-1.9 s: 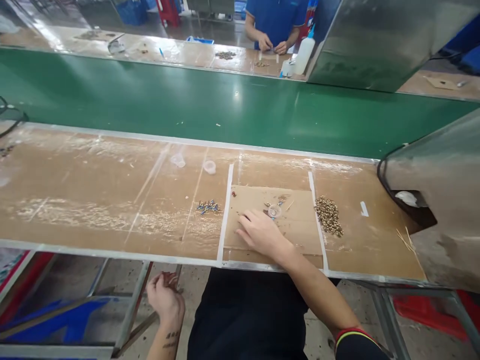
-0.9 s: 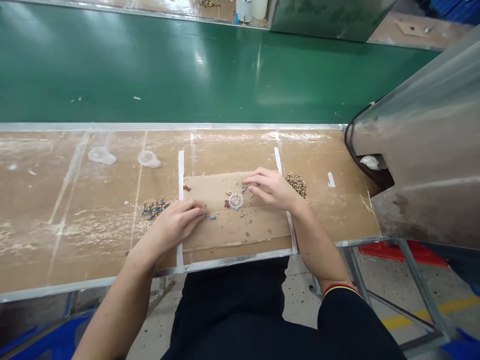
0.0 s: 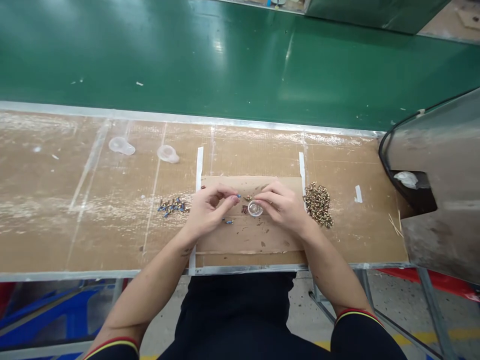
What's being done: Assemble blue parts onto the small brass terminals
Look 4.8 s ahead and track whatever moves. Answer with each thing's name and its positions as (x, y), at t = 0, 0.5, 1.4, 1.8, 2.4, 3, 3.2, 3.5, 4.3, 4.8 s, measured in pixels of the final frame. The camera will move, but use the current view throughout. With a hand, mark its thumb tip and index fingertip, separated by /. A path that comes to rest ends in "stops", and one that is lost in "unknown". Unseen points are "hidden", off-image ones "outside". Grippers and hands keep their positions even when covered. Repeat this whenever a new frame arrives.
wooden toothpick: hidden (253, 208) (271, 208) (270, 209) (268, 210) (257, 209) (258, 210) hidden hidden hidden
small blue part: (239, 196) (237, 191) (254, 209) (256, 213) (257, 213) (244, 210) (242, 208) (234, 204) (249, 208) (255, 215)
small brass terminal: hidden hidden hidden hidden hidden hidden hidden hidden (290, 193) (260, 212)
left hand: (238, 197)/(236, 197) (239, 194)/(234, 195) (252, 212)/(255, 212) (253, 213)/(257, 214) (253, 213)/(257, 214) (244, 210)/(245, 215) (240, 207)/(241, 213) (238, 207)/(230, 207) (251, 210)/(247, 211) (255, 218)/(252, 216)
right hand: (257, 200)/(253, 201) (254, 210)/(258, 213) (283, 203)/(281, 207) (278, 204)/(276, 207) (275, 206)/(275, 209) (260, 210)/(259, 211) (261, 210)/(258, 205) (320, 175)/(316, 181) (291, 194)/(288, 193) (260, 215)/(259, 215)

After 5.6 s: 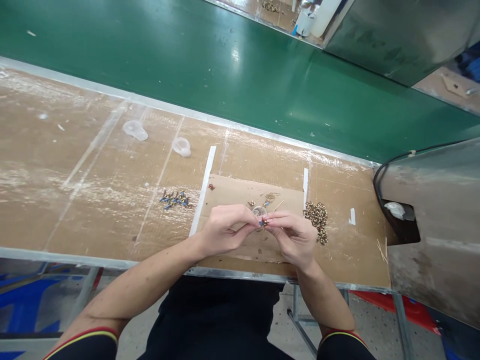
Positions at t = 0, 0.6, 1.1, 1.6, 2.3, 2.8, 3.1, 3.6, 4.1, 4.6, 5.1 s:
small blue part: (261, 223) (260, 226) (261, 224) (261, 224) (262, 238) (257, 231) (258, 232) (250, 213) (173, 208) hidden hidden
small brass terminal: (265, 222) (264, 225) (268, 225) (266, 225) (266, 239) (260, 232) (261, 232) (254, 213) (176, 206) hidden hidden
small blue part: hidden hidden hidden hidden hidden hidden hidden hidden (224, 221) (224, 221) (232, 213)
left hand: (259, 223)/(262, 230) (259, 226)/(261, 234) (262, 227)/(261, 228) (261, 227)/(262, 227) (259, 236)/(258, 238) (254, 232)/(259, 233) (256, 235)/(261, 235) (248, 215)/(248, 214) (171, 210)/(168, 217) (211, 225)/(221, 218) (229, 219)/(229, 223)
right hand: (265, 225)/(263, 227) (263, 227)/(262, 229) (266, 230)/(267, 217) (267, 226)/(263, 225) (267, 236)/(261, 234) (262, 232)/(255, 229) (262, 234)/(258, 235) (273, 219)/(266, 208) (277, 208)/(268, 205) (267, 205)/(260, 197) (265, 210)/(257, 210)

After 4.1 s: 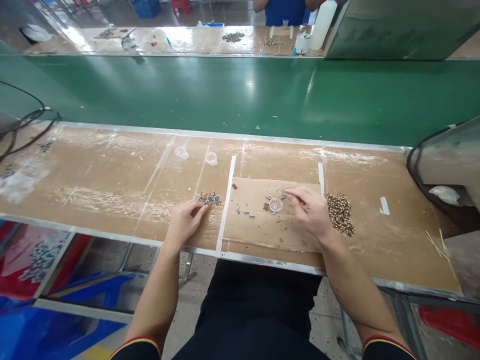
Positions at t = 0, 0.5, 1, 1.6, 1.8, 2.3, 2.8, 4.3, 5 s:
wooden toothpick: hidden hidden hidden hidden hidden (273, 205) (273, 205) (286, 200) (285, 201)
small blue part: (246, 213) (246, 213) (251, 204) (259, 192) (260, 194) (261, 191) (259, 192) (275, 205) (275, 203)
left hand: (207, 205)/(205, 212) (236, 214)/(244, 210) (251, 211)/(251, 215) (258, 191)/(261, 194) (258, 195)/(260, 196) (263, 193)/(257, 195) (259, 188)/(253, 186) (273, 205)/(275, 206) (273, 206)/(275, 207)
right hand: (289, 195)/(281, 193) (282, 196)/(275, 190) (280, 200)/(274, 200) (273, 206)/(271, 206) (275, 204)/(273, 206) (273, 206)/(273, 209) (274, 203)/(275, 206) (295, 199)/(301, 203) (290, 202)/(296, 204)

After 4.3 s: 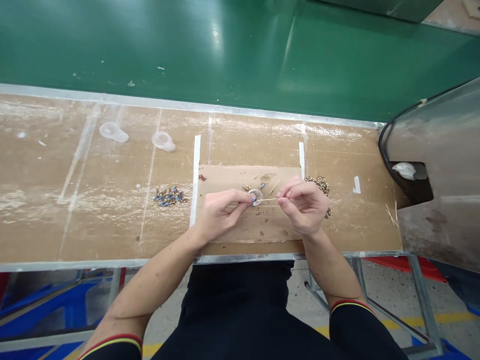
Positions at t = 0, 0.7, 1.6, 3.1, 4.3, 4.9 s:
wooden toothpick: (268, 199) (266, 199) (258, 200) hidden hidden hidden
small blue part: (254, 202) (253, 199) (239, 204) (253, 208) stops
small brass terminal: hidden hidden hidden (268, 204) (264, 208) (258, 207)
left hand: (252, 202)/(254, 203) (251, 202)/(254, 204) (243, 206)/(234, 208) (255, 211)/(253, 212) stops
right hand: (279, 198)/(286, 202) (273, 200)/(280, 203) (262, 202)/(262, 201) (268, 210)/(270, 209) (262, 213)/(263, 209) (257, 209)/(257, 207)

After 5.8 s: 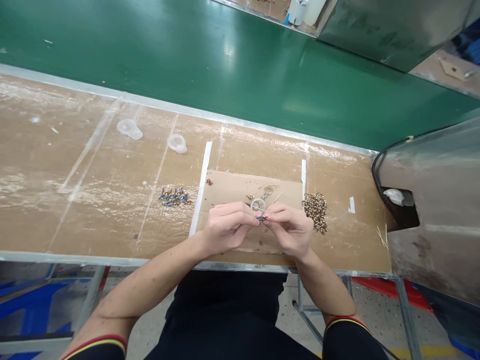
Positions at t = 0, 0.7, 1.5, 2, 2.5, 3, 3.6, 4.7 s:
small blue part: (259, 218) (263, 218) (261, 224) (184, 206) hidden hidden hidden hidden
small brass terminal: (264, 218) (268, 219) (265, 223) (187, 204) hidden hidden hidden hidden
small blue part: hidden hidden hidden (223, 215) (223, 215) (225, 211) (244, 195) (261, 212)
left hand: (255, 217)/(258, 227) (264, 222)/(265, 220) (261, 225)/(264, 227) (186, 208)/(185, 212) (190, 212)/(188, 221) (223, 210)/(221, 214) (245, 197)/(243, 198) (264, 216)/(257, 217)
right hand: (263, 220)/(261, 221) (267, 222)/(266, 220) (263, 225)/(263, 227) (287, 205)/(285, 204) (280, 199)/(273, 201) (264, 212)/(263, 211) (256, 203)/(258, 207) (282, 207)/(282, 215)

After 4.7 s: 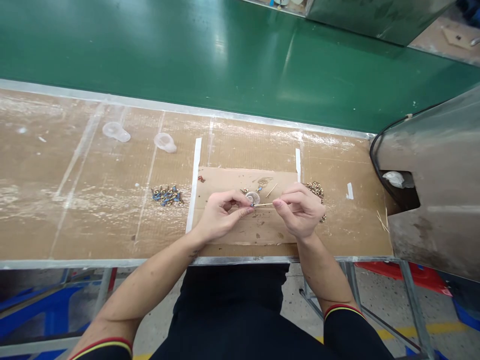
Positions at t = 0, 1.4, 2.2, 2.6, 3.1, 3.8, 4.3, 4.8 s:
small blue part: (253, 205) (242, 206) (243, 204) (246, 203) (249, 206) (252, 206) (253, 208) (253, 211)
small brass terminal: hidden hidden hidden (306, 173) (262, 200) (259, 205) (257, 208) (256, 210)
left hand: (256, 208)/(250, 210) (248, 208)/(239, 207) (249, 207)/(242, 204) (250, 206)/(245, 203) (252, 210)/(250, 207) (253, 210)/(252, 208) (253, 210)/(252, 213) (249, 211)/(256, 218)
right hand: (273, 198)/(274, 206) (310, 182)/(309, 183) (301, 184)/(297, 184) (309, 173)/(301, 173) (266, 203)/(259, 198) (258, 208)/(257, 205) (257, 210)/(255, 210) (256, 211)/(254, 216)

